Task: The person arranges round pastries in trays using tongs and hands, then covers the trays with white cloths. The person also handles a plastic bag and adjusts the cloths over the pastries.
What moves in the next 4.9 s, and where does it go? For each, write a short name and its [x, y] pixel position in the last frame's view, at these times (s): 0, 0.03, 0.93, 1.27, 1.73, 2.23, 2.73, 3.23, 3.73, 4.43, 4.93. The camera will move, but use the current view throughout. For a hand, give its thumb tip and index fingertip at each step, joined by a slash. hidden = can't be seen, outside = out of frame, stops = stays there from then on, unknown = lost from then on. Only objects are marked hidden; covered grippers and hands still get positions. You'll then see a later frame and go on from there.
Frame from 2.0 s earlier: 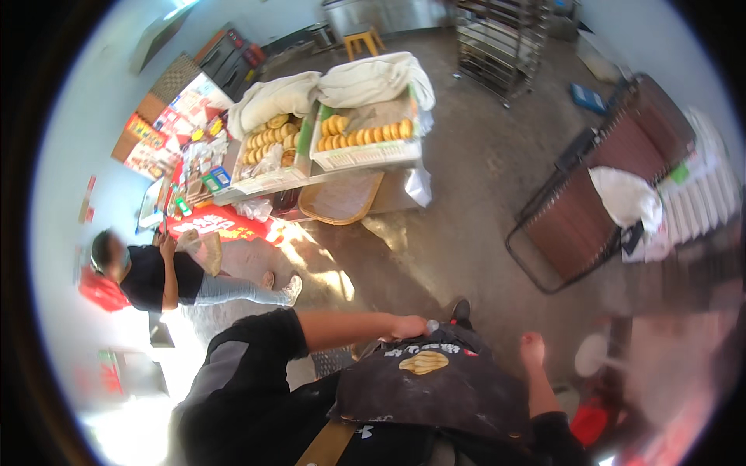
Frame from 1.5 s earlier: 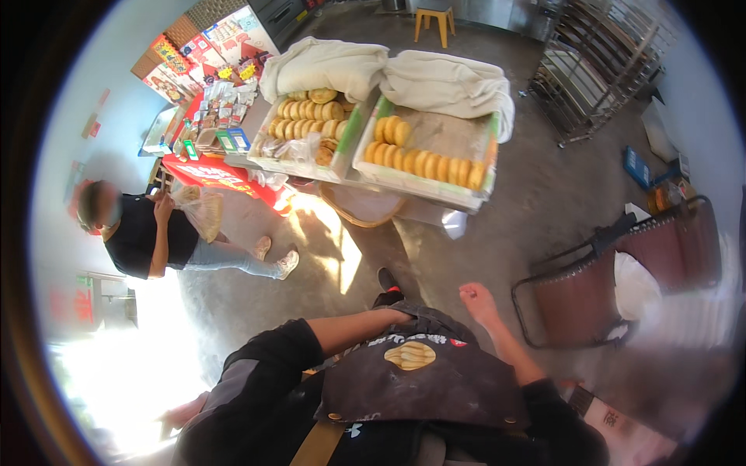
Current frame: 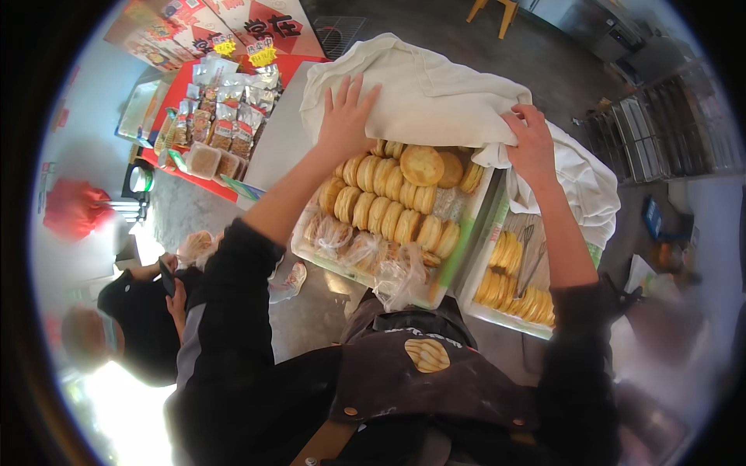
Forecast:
large cream cloth: [417, 98] [417, 96] [417, 101] [429, 110] [427, 111] [420, 93] [419, 84] [418, 86] [415, 87] [410, 91] [405, 106]
metal tongs: [527, 259] [527, 259] [527, 259] [530, 253] [543, 246] [458, 208] [457, 198] [457, 209] [454, 196] [455, 176] [463, 169]
round golden pastry: [422, 165] [422, 165] [422, 165] [422, 165] [422, 165] [422, 165] [436, 160] [448, 167] [448, 167] [449, 157] [454, 161]
left hand: [372, 141]/[379, 95] [368, 136]/[377, 92] [380, 120]/[378, 92] [414, 146]/[423, 107] [435, 148]/[443, 114] [433, 86]/[419, 79] [415, 80]/[407, 88] [416, 83]/[411, 91] [418, 84]/[412, 93] [415, 84]/[411, 91] [437, 116]/[421, 108]
right hand: [508, 147]/[502, 123] [508, 145]/[503, 122] [484, 248]/[491, 240] [524, 262]/[544, 252] [531, 261]/[540, 257] [457, 226]/[459, 241] [462, 215]/[452, 219] [457, 222]/[452, 236] [456, 203]/[452, 230] [462, 185]/[453, 207] [471, 186]/[462, 198]

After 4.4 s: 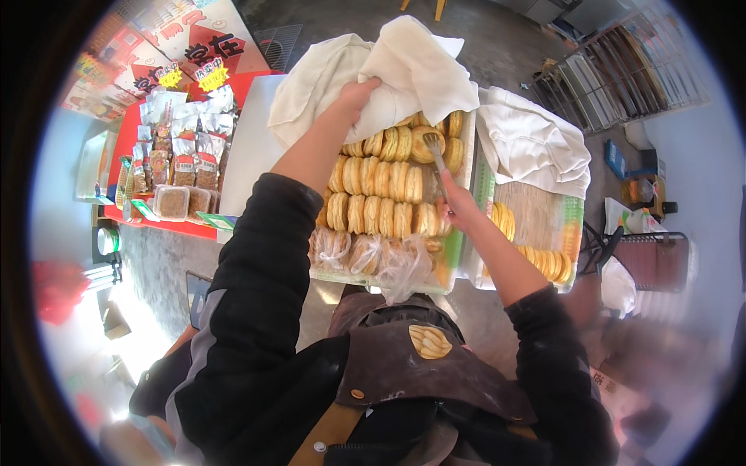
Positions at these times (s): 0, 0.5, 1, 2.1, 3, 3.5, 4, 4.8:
large cream cloth: [375, 86] [379, 101] [374, 86] [377, 68] [369, 63] hidden hidden [372, 65]
metal tongs: [439, 161] [443, 153] [435, 171] [437, 184] [414, 134] [429, 136] [429, 157] [434, 164]
round golden pastry: hidden hidden hidden [396, 114] [385, 111] [408, 117] [417, 129] [425, 135]
left hand: [379, 79]/[374, 87] [410, 106]/[393, 101] [374, 84]/[366, 78] [344, 72]/[337, 80] [331, 73]/[343, 79] unknown
right hand: [445, 168]/[439, 191] [451, 167]/[444, 181] [435, 186]/[454, 179] [432, 203]/[454, 199] [419, 156]/[419, 165] [429, 163]/[427, 166] [428, 185]/[441, 180] [430, 187]/[445, 184]

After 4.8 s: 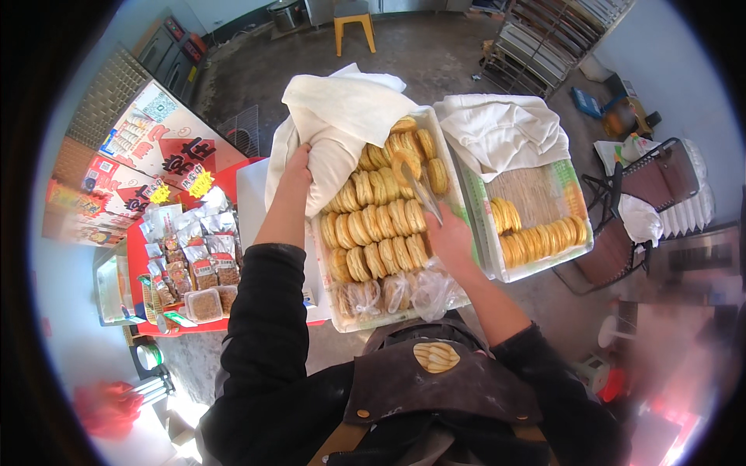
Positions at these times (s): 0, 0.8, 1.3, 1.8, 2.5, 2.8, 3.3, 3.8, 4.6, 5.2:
large cream cloth: [335, 123] [345, 143] [345, 140] [339, 128] [339, 132] [339, 135] [344, 147] [356, 154] stops
metal tongs: [422, 192] [441, 196] [428, 205] [427, 211] [443, 193] [443, 189] [460, 222] [473, 234] [472, 246] [467, 268]
round golden pastry: [406, 168] [422, 173] [411, 176] [416, 180] [415, 178] [415, 178] [415, 178] hidden hidden hidden
clear plastic bag: [434, 291] [434, 291] [434, 291] [434, 291] [434, 291] [434, 291] [434, 291] [434, 291] [411, 296] [413, 308]
left hand: [309, 144]/[320, 146] [348, 150]/[344, 153] [337, 147]/[336, 152] [319, 143]/[329, 145] [324, 149]/[333, 149] [325, 149]/[334, 150] [349, 148]/[346, 152] [373, 237]/[366, 227] [388, 310]/[388, 305] [379, 322]/[376, 324]
right hand: [428, 213]/[440, 204] [446, 218]/[457, 209] [434, 221]/[445, 212] [431, 225]/[444, 213] [466, 198]/[470, 189] [465, 193]/[470, 183] [483, 229]/[486, 222] [483, 242]/[489, 236] [496, 249]/[491, 235] [489, 266]/[491, 248]

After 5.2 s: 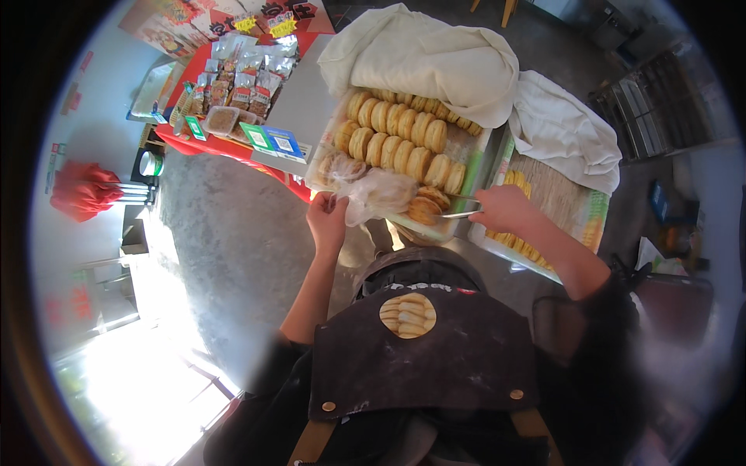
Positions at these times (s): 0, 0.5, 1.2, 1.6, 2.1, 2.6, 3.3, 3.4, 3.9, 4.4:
metal tongs: [452, 206] [448, 216] [409, 176] [428, 159] [418, 132] hidden hidden hidden hidden hidden
clear plastic bag: [378, 195] [371, 180] [374, 169] [357, 160] [370, 147] [356, 161] hidden hidden hidden hidden
bunch of browned pastries: [428, 206] [423, 209] [383, 168] [365, 162] [363, 149] hidden hidden hidden hidden hidden
left hand: [344, 197]/[340, 198] [343, 162]/[344, 166] [354, 163]/[355, 168] [302, 121]/[304, 129] [307, 105]/[326, 97] [355, 133]/[354, 109] [304, 158]/[312, 161] [303, 158]/[311, 159] [314, 152]/[317, 145] [342, 144]/[345, 128]
right hand: [473, 218]/[486, 206] [462, 228]/[472, 217] [436, 189]/[432, 203] [468, 171]/[468, 187] [429, 145]/[441, 139] [411, 152]/[411, 137] [344, 128]/[346, 108] [346, 127]/[349, 106] [345, 137]/[353, 126] [358, 135]/[364, 124]

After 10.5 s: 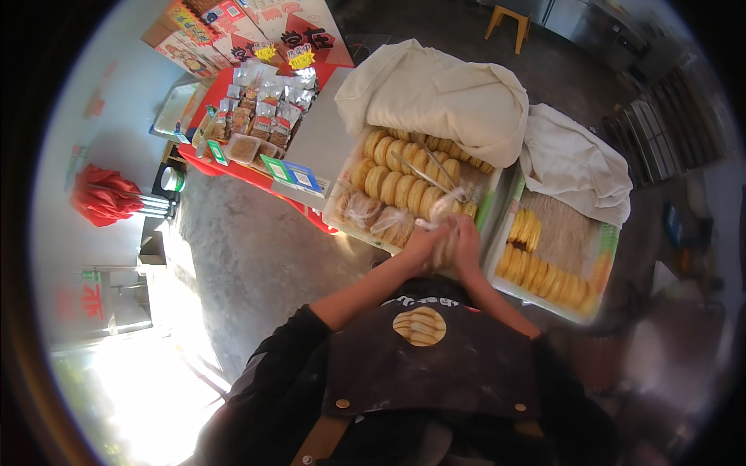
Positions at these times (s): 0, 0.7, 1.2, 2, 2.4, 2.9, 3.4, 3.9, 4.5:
metal tongs: [431, 170] [431, 170] [420, 165] [481, 163] [463, 169] [459, 177] [525, 155] [536, 122] [510, 129]
clear plastic bag: [445, 227] [441, 245] stops
left hand: [444, 223]/[450, 226] [437, 249]/[431, 235] [438, 252]/[436, 244] [424, 131]/[433, 97] [421, 147]/[424, 112] [394, 167]/[405, 138] [414, 146]/[423, 116] [449, 97]/[443, 92] [433, 100]/[435, 102]
right hand: [459, 219]/[449, 218] [444, 212]/[454, 199] [435, 185]/[447, 168] [501, 183]/[510, 172] [459, 205]/[476, 208] [454, 208]/[468, 208] [492, 174]/[510, 182] [496, 134]/[496, 141] [479, 145]/[483, 149]

